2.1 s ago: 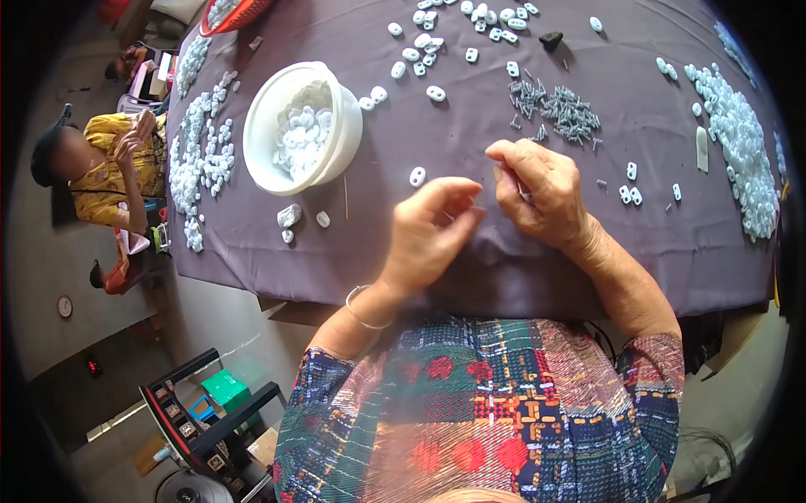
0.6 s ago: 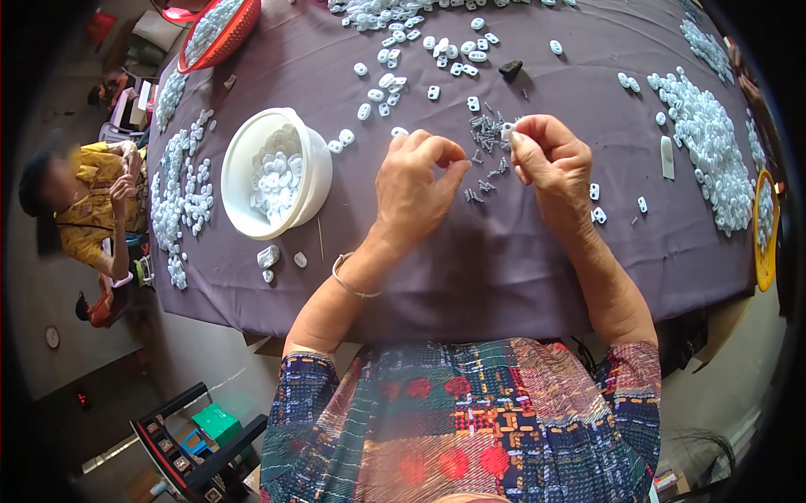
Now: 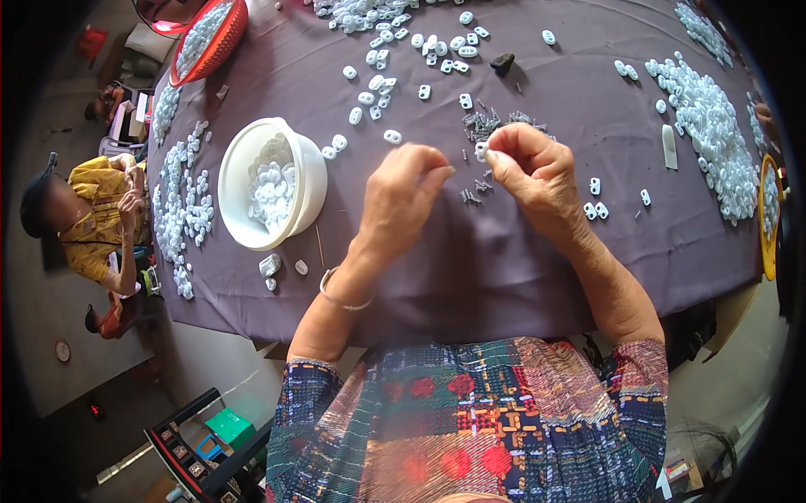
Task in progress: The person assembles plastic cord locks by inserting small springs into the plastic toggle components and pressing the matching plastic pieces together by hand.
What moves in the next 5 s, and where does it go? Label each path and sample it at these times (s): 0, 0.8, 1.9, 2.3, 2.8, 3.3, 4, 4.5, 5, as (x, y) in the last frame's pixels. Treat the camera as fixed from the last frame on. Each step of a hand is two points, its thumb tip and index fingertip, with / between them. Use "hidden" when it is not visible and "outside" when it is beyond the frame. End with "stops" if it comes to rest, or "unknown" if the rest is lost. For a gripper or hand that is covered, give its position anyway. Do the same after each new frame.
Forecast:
white oval cord lock housing: (382, 221) (382, 221) (382, 221) (382, 221) (382, 221) (382, 221) (387, 219) (419, 223) (413, 228)
small white cord lock plunger: (481, 151) (453, 211) (453, 211) (454, 206) (455, 208) (451, 208) hidden hidden (453, 198)
left hand: (447, 173)/(438, 168) (449, 222)/(441, 191) (445, 223)/(438, 192) (440, 217)/(443, 215) (446, 215)/(447, 217) (442, 214)/(444, 215) (385, 223)/(376, 218) (416, 226)/(412, 211) (408, 239)/(394, 229)
right hand: (488, 153)/(488, 152) (463, 212)/(466, 212) (462, 212)/(464, 215) stops

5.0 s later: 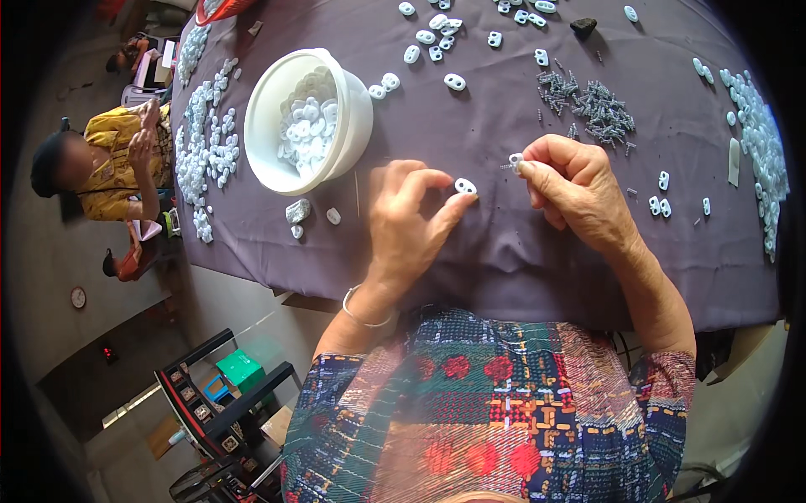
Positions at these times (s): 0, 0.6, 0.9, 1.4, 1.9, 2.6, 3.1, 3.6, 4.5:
white oval cord lock housing: (465, 187) (483, 179) (488, 183) (488, 186) (492, 189) (493, 193) (493, 194) (492, 190) (506, 200)
small white cord lock plunger: (516, 161) (514, 167) (510, 171) (506, 178) (502, 184) (502, 187) (502, 189) (501, 187) hidden
left hand: (457, 199)/(443, 185) (473, 176)/(475, 166) (479, 181)/(482, 168) (481, 186)/(480, 173) (483, 190)/(482, 177) (487, 194)/(482, 182) (486, 195)/(483, 181) (487, 191)/(482, 180) (493, 193)/(491, 191)
right hand: (520, 164)/(521, 173) (520, 172)/(520, 177) (516, 176)/(519, 182) (517, 184)/(517, 189) (513, 187)/(515, 193) unknown

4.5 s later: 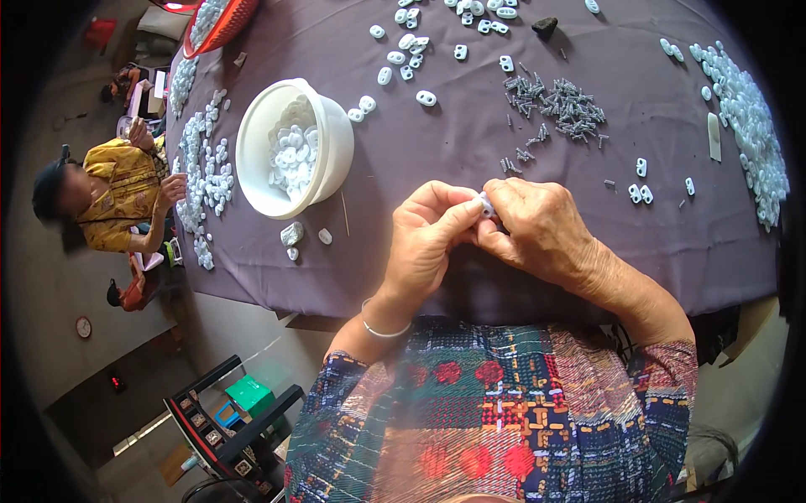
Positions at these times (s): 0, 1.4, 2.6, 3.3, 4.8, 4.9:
handful of white cord lock pieces: (404, 55) (404, 55) (404, 55) (404, 55) outside (431, 7)
left hand: (471, 201)/(470, 199) (474, 214)/(477, 208) (468, 203)/(473, 204) (361, 154)/(338, 136) (477, 4)/outside (476, 25)/(456, 0)
right hand: (487, 220)/(501, 207) (490, 227)/(497, 216) (492, 202)/(483, 182) (500, 179)/(489, 162) (495, 192)/(491, 178) (496, 185)/(491, 170)

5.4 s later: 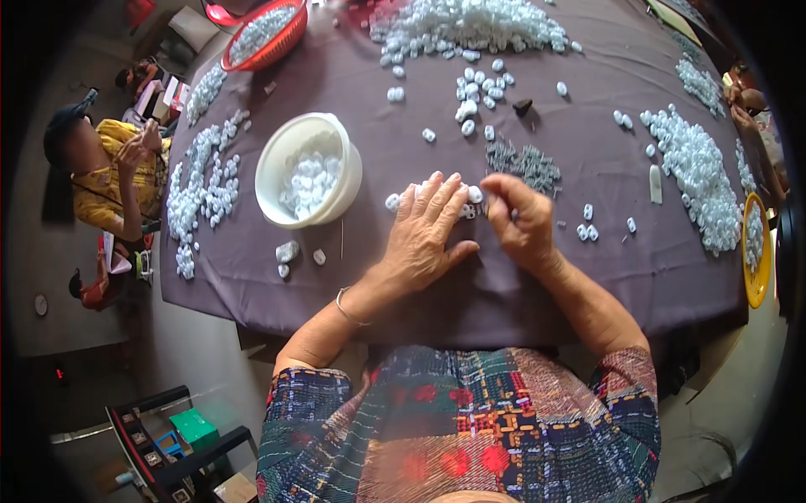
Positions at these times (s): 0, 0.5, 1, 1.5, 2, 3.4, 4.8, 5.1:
handful of white cord lock pieces: (441, 196) (430, 208) (438, 202) (426, 183) stops
left hand: (466, 245)/(460, 186) (430, 256)/(433, 221) (443, 236)/(445, 206) (459, 212)/(455, 195) (460, 198)/(455, 183) (432, 197)/(430, 190) (445, 243)/(435, 238) (447, 241)/(437, 234)
right hand: (492, 193)/(486, 183) (470, 224)/(461, 211) (471, 226)/(460, 216) (495, 189)/(485, 180) (503, 186)/(489, 176) (490, 196)/(480, 185) (492, 189)/(491, 176) (478, 193)/(482, 182)

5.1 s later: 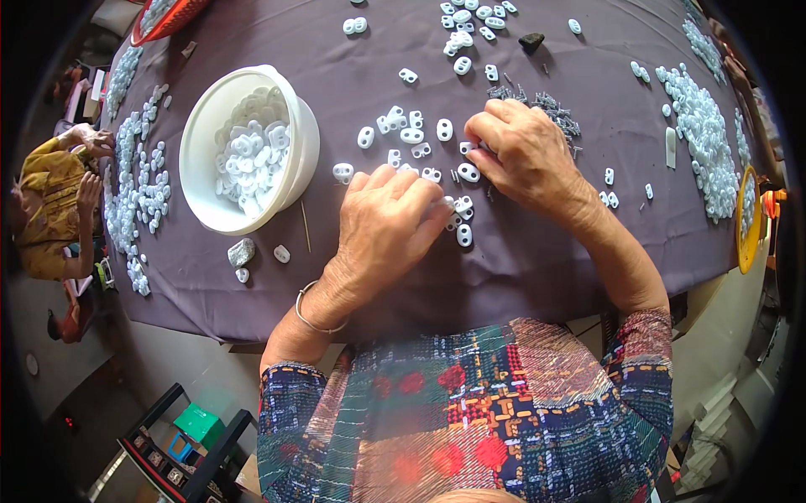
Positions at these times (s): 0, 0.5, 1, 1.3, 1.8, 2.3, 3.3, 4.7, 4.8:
small white cord lock plunger: (467, 147) (467, 150) (520, 156) (520, 151) (519, 150) (503, 174) (495, 191) stops
left hand: (441, 212)/(429, 206) (444, 210)/(428, 202) (423, 190)/(419, 179) (465, 211)/(462, 203) (476, 184)/(479, 174) (465, 177)/(467, 162) (476, 203)/(469, 176) stops
right hand: (476, 148)/(482, 136) (477, 147)/(478, 141) (524, 157)/(517, 143) (520, 154)/(518, 142) (518, 157)/(515, 144) (506, 183)/(502, 168) (503, 192)/(493, 188) stops

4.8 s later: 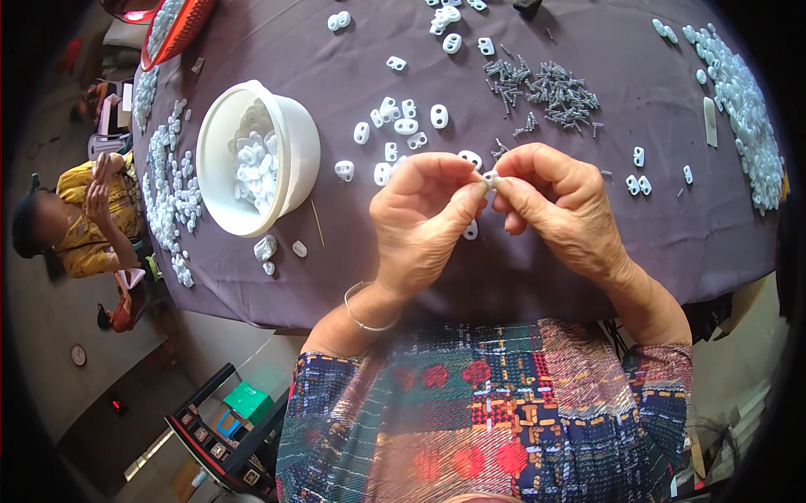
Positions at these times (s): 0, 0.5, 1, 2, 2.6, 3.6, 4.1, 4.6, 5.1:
small white cord lock plunger: (490, 179) (497, 176) (491, 184) (511, 146) (516, 140) (520, 141) (501, 174) (493, 178) (488, 189)
small metal spring: hidden (486, 182) (490, 172) (499, 151) (504, 147) (507, 148) (487, 182) (484, 185) hidden
white oval cord lock housing: (469, 160) (469, 160) (469, 160) (468, 159) (468, 146) (459, 140) (457, 181) (472, 190) (476, 196)
left hand: (478, 190)/(466, 166) (473, 186)/(462, 159) (482, 196)/(480, 192) (468, 165)/(461, 146) (466, 145)/(463, 132) (443, 129)/(464, 131) (445, 176)/(463, 170) (463, 191)/(471, 186) (469, 200)/(474, 193)
right hand: (501, 180)/(493, 176) (505, 179)/(500, 182) (502, 187)/(496, 191) (519, 148)/(513, 153) (522, 143)/(516, 148) (529, 144)/(522, 151) (509, 177)/(505, 180) (502, 182)/(498, 188) (498, 192)/(496, 198)

